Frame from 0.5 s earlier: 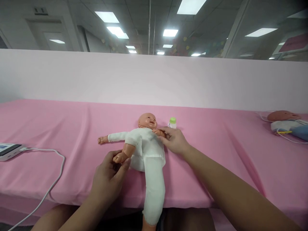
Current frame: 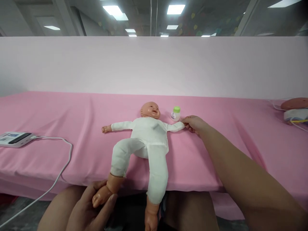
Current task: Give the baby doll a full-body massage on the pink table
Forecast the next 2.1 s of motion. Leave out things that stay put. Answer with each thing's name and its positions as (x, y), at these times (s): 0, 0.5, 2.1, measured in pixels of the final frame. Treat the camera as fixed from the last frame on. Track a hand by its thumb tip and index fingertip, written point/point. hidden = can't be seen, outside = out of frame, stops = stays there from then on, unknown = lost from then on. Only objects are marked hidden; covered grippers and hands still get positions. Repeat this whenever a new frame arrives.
left hand: (119, 191)/(116, 188) (120, 184)/(119, 178) (120, 173)/(113, 183)
right hand: (180, 122)/(184, 123) (178, 114)/(182, 107) (167, 121)/(168, 110)

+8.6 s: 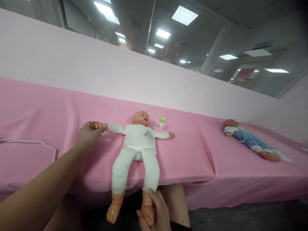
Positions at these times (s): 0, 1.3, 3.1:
left hand: (108, 126)/(100, 127) (113, 118)/(113, 123) (132, 126)/(131, 124)
right hand: (143, 210)/(150, 191) (150, 196)/(151, 178) (151, 174)/(155, 158)

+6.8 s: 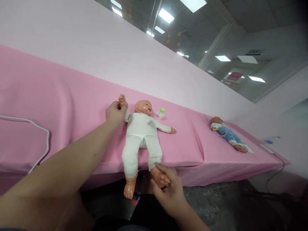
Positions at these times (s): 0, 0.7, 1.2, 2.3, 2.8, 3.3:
left hand: (126, 104)/(123, 110) (136, 111)/(133, 111) (113, 102)/(114, 107) (122, 102)/(120, 107) (126, 103)/(124, 107) (139, 116)/(136, 114)
right hand: (155, 179)/(157, 163) (156, 151)/(160, 138) (163, 188)/(163, 171) (159, 169)/(162, 154) (161, 175)/(163, 160) (150, 136)/(153, 126)

